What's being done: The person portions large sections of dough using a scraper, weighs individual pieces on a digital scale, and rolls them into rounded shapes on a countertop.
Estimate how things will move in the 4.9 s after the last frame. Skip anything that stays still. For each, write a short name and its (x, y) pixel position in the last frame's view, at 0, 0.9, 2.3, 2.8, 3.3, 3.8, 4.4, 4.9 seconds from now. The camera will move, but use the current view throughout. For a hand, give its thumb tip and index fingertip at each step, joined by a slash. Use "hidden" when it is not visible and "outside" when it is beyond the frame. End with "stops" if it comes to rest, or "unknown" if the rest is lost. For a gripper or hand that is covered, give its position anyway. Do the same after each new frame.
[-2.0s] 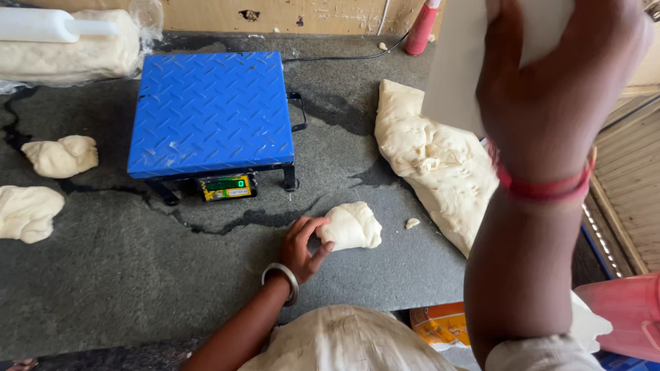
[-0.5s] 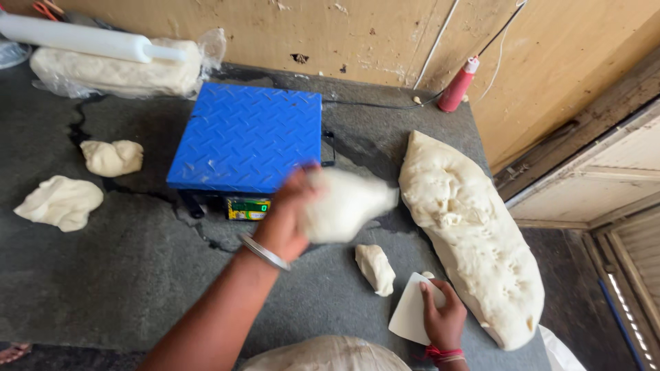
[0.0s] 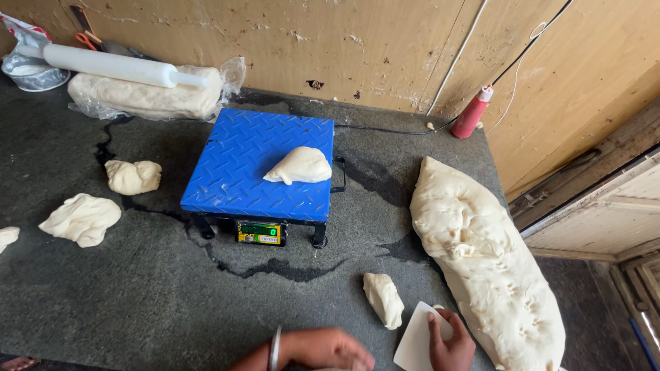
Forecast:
white plastic dough scraper: (421, 338) (442, 331) (426, 173) (361, 228) (352, 282) (423, 342) (418, 331) (423, 332)
small oblong dough piece: (384, 299) (416, 247) (366, 280) (354, 291) (329, 293) (361, 284) stops
short curved dough strip: hidden hidden hidden hidden hidden (324, 285) (381, 153) (314, 199)
left hand: (360, 369)/(366, 364) (393, 249)/(389, 244) (335, 317)/(332, 316) (320, 305)/(313, 299) (328, 313)/(313, 282) (311, 294)/(308, 272) (321, 160)/(325, 159) (335, 301)/(343, 312)
right hand: (432, 316)/(439, 313) (452, 325)/(469, 308) (411, 178)/(424, 166) (362, 239)/(365, 213) (341, 268)/(349, 249) (427, 326)/(436, 318) (425, 321)/(435, 315) (427, 318)/(436, 316)

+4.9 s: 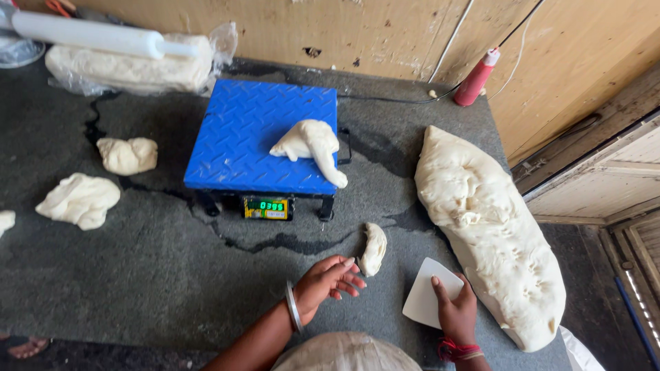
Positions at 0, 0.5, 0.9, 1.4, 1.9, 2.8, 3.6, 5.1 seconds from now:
white plastic dough scraper: (430, 293) (430, 289) (429, 288) (419, 287) (373, 222) (411, 291) (414, 291) (408, 290)
rounded lump of dough: (305, 140) (305, 140) (305, 140) (305, 140) (305, 140) (305, 140) (329, 139) (51, 108)
left hand: (346, 263)/(353, 274) (334, 252)/(346, 259) (335, 257)/(343, 261) (363, 270)/(347, 245) (352, 268)/(338, 245) (312, 139)/(278, 103) (323, 163)/(338, 139) (110, 143)/(72, 115)
right hand: (435, 279)/(443, 277) (434, 276)/(443, 274) (434, 275)/(443, 274) (425, 275)/(438, 269) (374, 232)/(372, 214) (410, 278)/(412, 272) stops

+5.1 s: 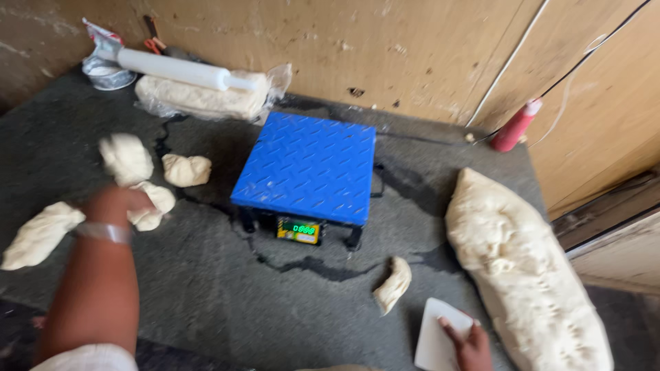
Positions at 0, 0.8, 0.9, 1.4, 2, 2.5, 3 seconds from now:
white plastic dough scraper: (441, 335) (452, 343) (469, 363) outside (499, 179) (471, 156) hidden
small oblong dough piece: (394, 284) (408, 215) (365, 148) hidden hidden hidden hidden
large dough mass: (521, 273) (521, 273) (521, 273) (521, 273) (521, 273) (477, 242) (476, 239)
left hand: (167, 186)/(139, 162) (378, 222)/(396, 194) (345, 190)/(364, 158) (527, 267)/(509, 226) (506, 259)/(496, 224) (475, 185)/(464, 176) (466, 174)/(455, 162)
right hand: (442, 322)/(447, 314) (453, 326)/(451, 322) (471, 342)/(467, 338) (563, 365)/(560, 360) (497, 182)/(494, 176) (470, 157)/(471, 156) (462, 152)/(463, 148)

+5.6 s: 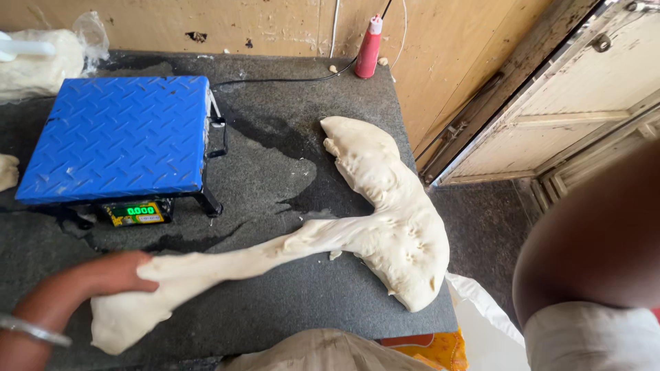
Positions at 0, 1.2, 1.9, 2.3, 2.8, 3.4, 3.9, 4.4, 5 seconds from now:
white plastic dough scraper: hidden (543, 204) (439, 272) (351, 281) outside outside outside outside outside
large dough mass: (394, 206) (391, 198) (390, 171) (390, 171) (390, 171) hidden hidden hidden hidden
long thick dough strip: (175, 280) (217, 268) (229, 253) (243, 246) (336, 246) hidden hidden hidden hidden
left hand: (160, 290)/(159, 269) (262, 298)/(266, 281) (270, 283)/(271, 269) (277, 268)/(275, 256) (341, 320)/(328, 281) outside outside outside outside
right hand: (464, 24)/(461, 0) (516, 218)/(513, 206) (427, 261)/(434, 253) (357, 264)/(365, 267) outside outside outside outside outside

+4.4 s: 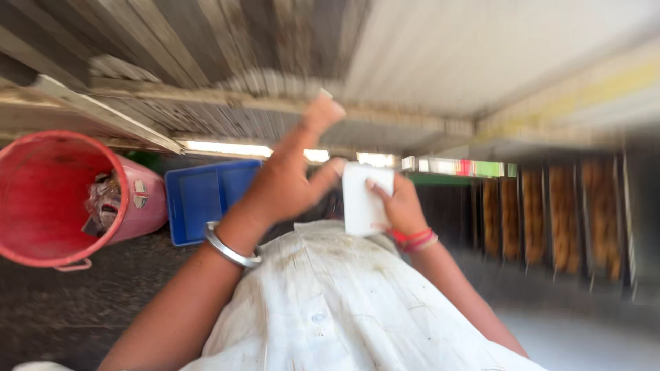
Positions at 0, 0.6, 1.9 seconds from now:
white plastic dough scraper: (366, 198) (378, 218) (204, 263)
left hand: (339, 163)/(338, 107) (348, 224)/(337, 209) outside
right hand: (371, 183)/(368, 179) (384, 214)/(382, 212) (181, 269)/(186, 265)

